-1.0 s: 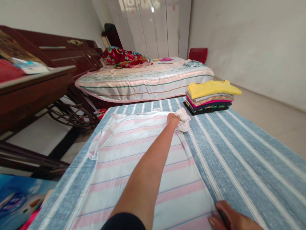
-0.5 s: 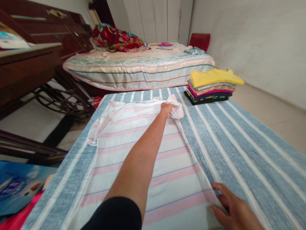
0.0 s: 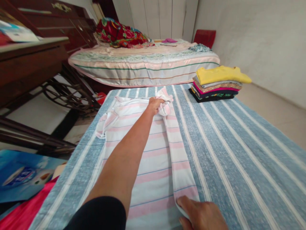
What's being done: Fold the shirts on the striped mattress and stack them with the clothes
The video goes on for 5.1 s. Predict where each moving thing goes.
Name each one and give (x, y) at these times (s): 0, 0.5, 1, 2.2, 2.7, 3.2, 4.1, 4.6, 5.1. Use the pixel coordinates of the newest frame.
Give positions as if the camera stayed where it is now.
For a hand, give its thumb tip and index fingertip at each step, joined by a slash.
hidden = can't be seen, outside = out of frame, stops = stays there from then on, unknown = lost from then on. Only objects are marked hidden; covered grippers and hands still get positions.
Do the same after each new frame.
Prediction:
white and pink striped shirt: (146, 146) (146, 146) (146, 145) (146, 145) (143, 146) (142, 142) (137, 144) (139, 152) (140, 155)
left hand: (165, 102)/(163, 100) (159, 107)/(157, 104) (162, 104)/(160, 100) (159, 106)/(157, 104) (158, 108)/(156, 105) (154, 108)/(153, 107) (181, 125)/(175, 118) (187, 144)/(179, 131) (191, 159)/(184, 143)

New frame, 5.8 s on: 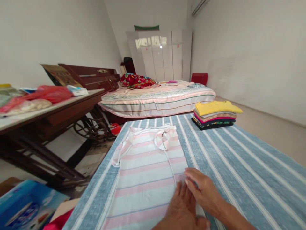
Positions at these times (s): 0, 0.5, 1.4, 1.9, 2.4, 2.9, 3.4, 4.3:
white and pink striped shirt: (151, 170) (149, 162) (152, 157) (155, 159) (154, 160) (155, 159) (156, 160) (153, 163)
right hand: (188, 180)/(182, 177) (170, 138)/(170, 137) (171, 134)/(171, 134) (172, 136)/(171, 135) (167, 136)/(170, 130) (167, 136)/(171, 131) (168, 135)/(168, 131) (168, 137)/(169, 133)

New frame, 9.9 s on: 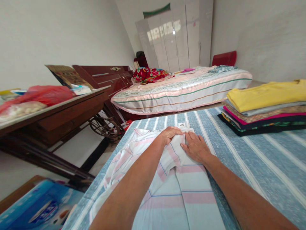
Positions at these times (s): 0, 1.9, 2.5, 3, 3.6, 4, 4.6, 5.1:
white and pink striped shirt: (160, 187) (161, 187) (161, 189) (162, 191) stops
right hand: (182, 144)/(185, 134) (182, 144)/(184, 136) (181, 143)/(181, 136) (175, 153)/(178, 142) stops

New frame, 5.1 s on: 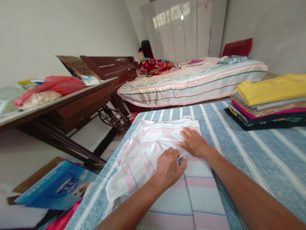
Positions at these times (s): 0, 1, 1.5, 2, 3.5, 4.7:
white and pink striped shirt: (166, 175) (167, 175) (166, 177) (168, 179) (162, 201) (157, 202)
left hand: (182, 160)/(179, 162) (180, 169)/(184, 172) (181, 176)/(185, 169) (181, 180)/(186, 169) (111, 182)/(106, 185) (95, 200)/(91, 201)
right hand: (178, 143)/(181, 132) (178, 143)/(181, 132) (179, 143)/(182, 133) (177, 145)/(180, 134) (172, 155)/(174, 144) (171, 155)/(173, 143)

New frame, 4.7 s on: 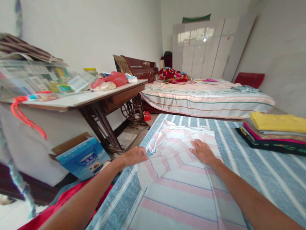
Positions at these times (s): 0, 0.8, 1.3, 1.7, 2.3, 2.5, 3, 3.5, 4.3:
left hand: (150, 159)/(144, 160) (144, 159)/(140, 158) (166, 149)/(166, 148) (163, 145)/(164, 143) (182, 151)/(183, 149) (183, 153)/(183, 147) (185, 156)/(178, 148) (191, 149)/(187, 144) (146, 160)/(144, 160)

